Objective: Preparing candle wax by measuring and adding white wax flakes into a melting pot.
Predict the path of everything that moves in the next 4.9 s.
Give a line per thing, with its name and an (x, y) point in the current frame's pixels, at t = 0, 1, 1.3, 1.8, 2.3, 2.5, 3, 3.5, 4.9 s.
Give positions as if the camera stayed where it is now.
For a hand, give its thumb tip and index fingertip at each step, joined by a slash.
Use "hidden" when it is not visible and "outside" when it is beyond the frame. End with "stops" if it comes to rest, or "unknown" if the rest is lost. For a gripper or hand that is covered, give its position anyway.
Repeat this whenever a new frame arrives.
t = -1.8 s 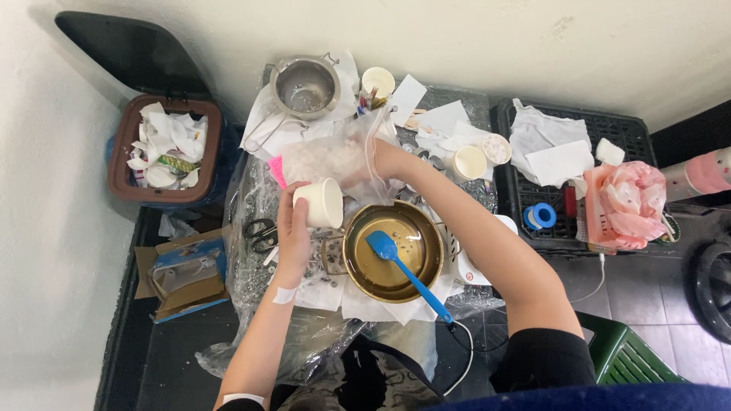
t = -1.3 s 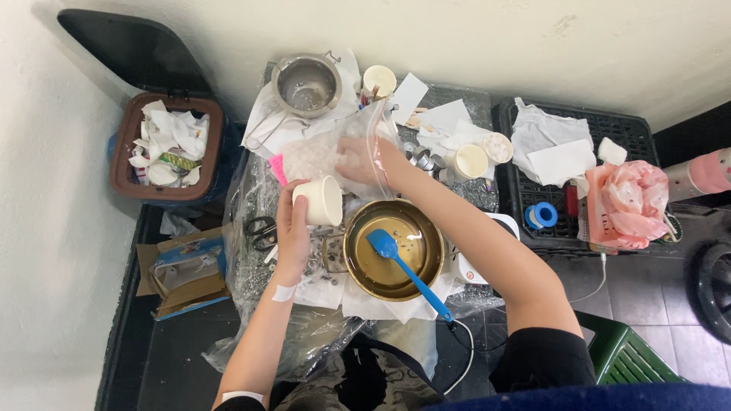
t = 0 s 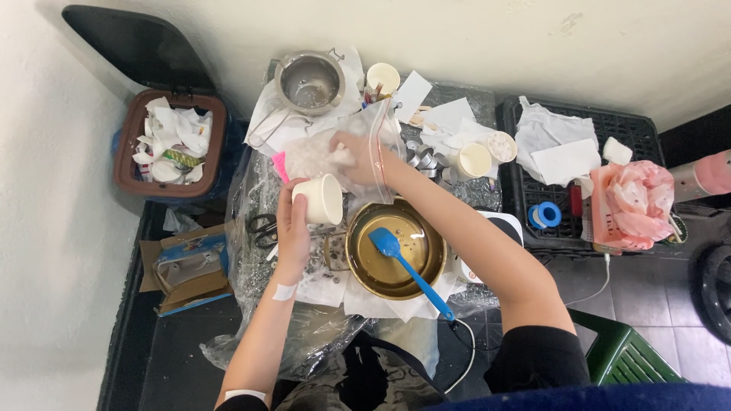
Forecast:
right hand: (338, 173)/(334, 149) (342, 170)/(345, 139) (340, 172)/(344, 133) (338, 154)/(341, 145) (338, 169)/(334, 137) (333, 160)/(344, 144) (331, 157)/(350, 150) (336, 163)/(348, 138) (338, 154)/(341, 134)

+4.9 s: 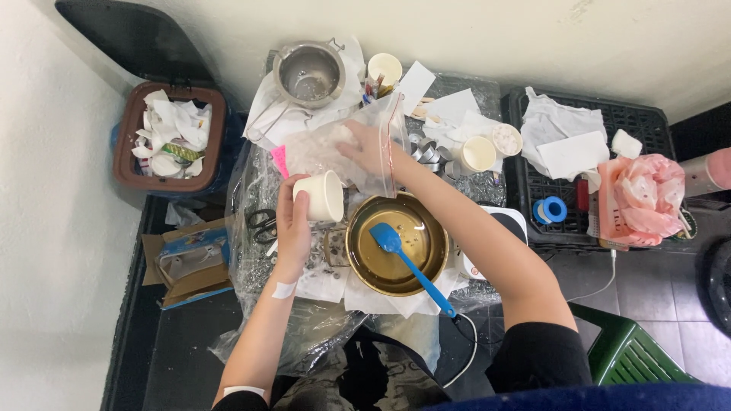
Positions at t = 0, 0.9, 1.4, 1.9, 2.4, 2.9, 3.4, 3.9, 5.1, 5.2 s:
left hand: (303, 192)/(308, 181) (301, 192)/(307, 180) (301, 192)/(305, 180) (301, 191)/(306, 179) (303, 191)/(308, 179) (303, 192)/(308, 180) (302, 192)/(307, 179) (286, 191)/(294, 178) stops
right hand: (339, 148)/(342, 128) (332, 150)/(346, 143) (329, 155)/(340, 134) (331, 150)/(341, 130) (335, 148)/(342, 126) (330, 153)/(347, 132) (346, 152)/(343, 137) (343, 149)/(342, 134) (353, 152)/(339, 143) (362, 154)/(348, 145)

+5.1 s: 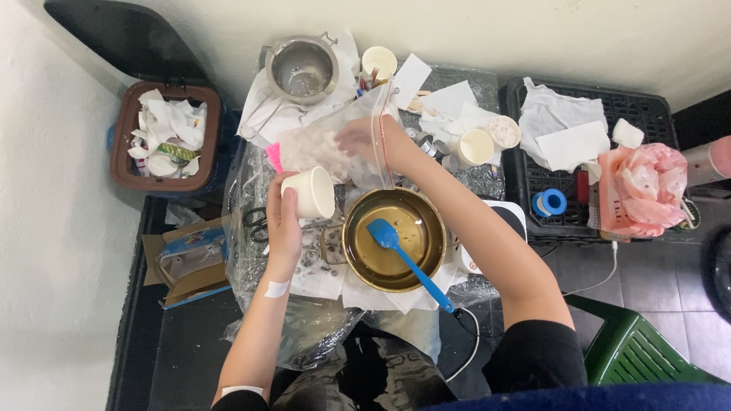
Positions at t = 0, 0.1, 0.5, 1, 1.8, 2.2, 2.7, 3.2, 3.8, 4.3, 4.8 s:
empty white paper cup: (310, 193) (310, 194) (329, 205) (374, 227) (419, 235) (406, 235) (407, 238) (402, 240) (437, 193) (489, 140) (480, 147)
left hand: (290, 189)/(298, 177) (286, 189)/(297, 177) (309, 200)/(317, 188) (370, 231)/(361, 212) (394, 241)/(398, 210) (404, 262)/(402, 219) (391, 254)/(413, 237) (387, 253)/(409, 241) (394, 256)/(380, 210) (388, 255)/(378, 217) (393, 253)/(384, 214)
right hand: (350, 148)/(335, 139) (359, 149)/(345, 140) (436, 183)/(429, 170) (422, 251)/(406, 226) (442, 258)/(443, 248) (432, 254)/(421, 234) (418, 257)/(406, 232) (408, 264)/(399, 230) (458, 221)/(456, 210) (499, 160)/(498, 153) (505, 151)/(510, 144)

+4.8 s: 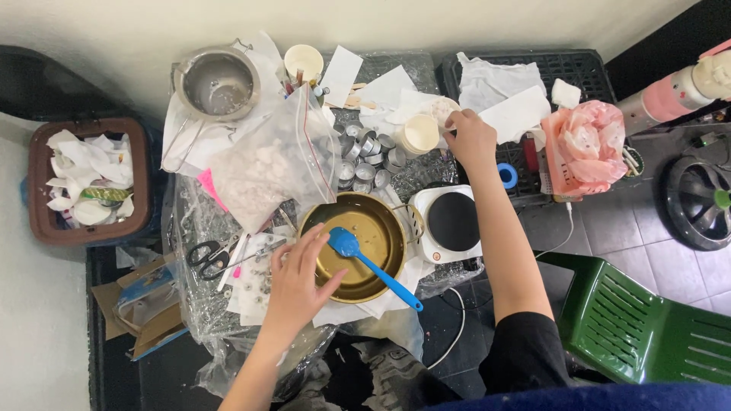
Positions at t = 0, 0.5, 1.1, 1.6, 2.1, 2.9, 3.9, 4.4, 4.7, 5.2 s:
paper cup of wax chunks: (447, 113) (466, 120) (330, 237) (337, 227) (364, 254) (364, 255) (362, 260) (372, 247) (376, 250) (380, 177)
left hand: (344, 271)/(324, 235) (348, 272)/(328, 235) (324, 239)/(318, 209) (347, 241)/(317, 204) (359, 287)/(354, 218) (360, 280)/(356, 220) (369, 285)/(347, 239) (381, 291)/(349, 221) (377, 271)/(367, 235) (382, 193)/(372, 163)
right hand: (446, 133)/(450, 126) (470, 143)/(476, 139) (376, 249)/(369, 222) (350, 248)/(354, 188) (367, 283)/(379, 209) (379, 281)/(370, 223) (372, 275)/(370, 228) (392, 248)/(375, 219) (401, 234)/(370, 221) (401, 165)/(375, 158)

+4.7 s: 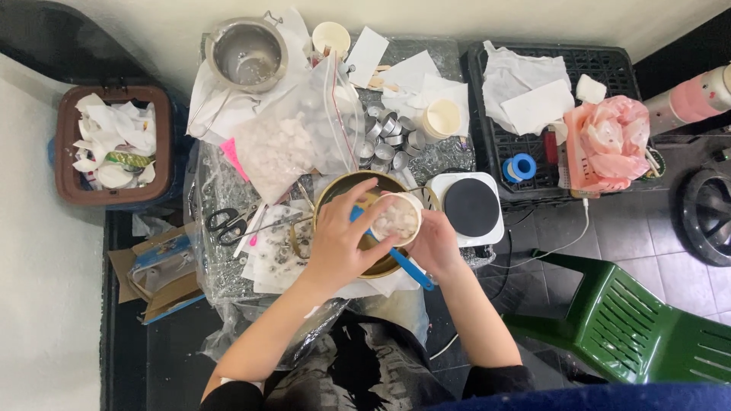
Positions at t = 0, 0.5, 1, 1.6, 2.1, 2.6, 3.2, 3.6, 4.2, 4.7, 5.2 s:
paper cup of wax chunks: (395, 219) (404, 147) (362, 102) (354, 105) (354, 105) (350, 107) (346, 110) (345, 96) (390, 161) (385, 218) (385, 218)
left hand: (395, 239)/(389, 202) (405, 163)/(399, 132) (349, 117)/(337, 91) (336, 113)/(328, 98) (339, 112)/(328, 95) (333, 127)/(322, 90) (345, 142)/(320, 86) (359, 122)/(326, 82) (387, 174)/(389, 175) (377, 190)/(397, 199) (367, 194)/(392, 195)
right hand: (419, 210)/(389, 196) (425, 140)/(399, 132) (371, 83)/(361, 89) (362, 89)/(354, 98) (362, 88)/(353, 94) (363, 88)/(353, 102) (333, 122)/(339, 83) (380, 94)/(373, 58) (395, 180)/(403, 135) (391, 205)/(385, 192) (396, 203)/(387, 185)

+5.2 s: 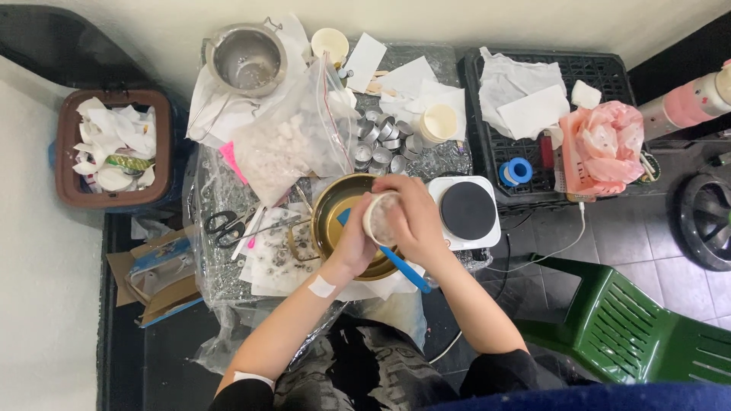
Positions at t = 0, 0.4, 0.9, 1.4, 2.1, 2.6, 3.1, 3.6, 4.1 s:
paper cup of wax chunks: (382, 219) (367, 213) (345, 212) (351, 220) (358, 220) (359, 207) (345, 208) (348, 202) (377, 212)
left hand: (365, 196)/(389, 196) (355, 197)/(375, 187) (316, 195)/(348, 189) (337, 210)/(353, 191) (336, 203)/(357, 195) (332, 192)/(355, 186) (317, 194)/(338, 184) (314, 190)/(347, 181) (340, 202)/(374, 196)
right hand: (392, 204)/(383, 186) (380, 204)/(388, 197) (354, 137)/(351, 125) (365, 230)/(369, 201) (364, 231)/(373, 207) (373, 214)/(378, 206) (347, 125)/(350, 105) (387, 199)/(382, 193) (369, 243)/(392, 187)

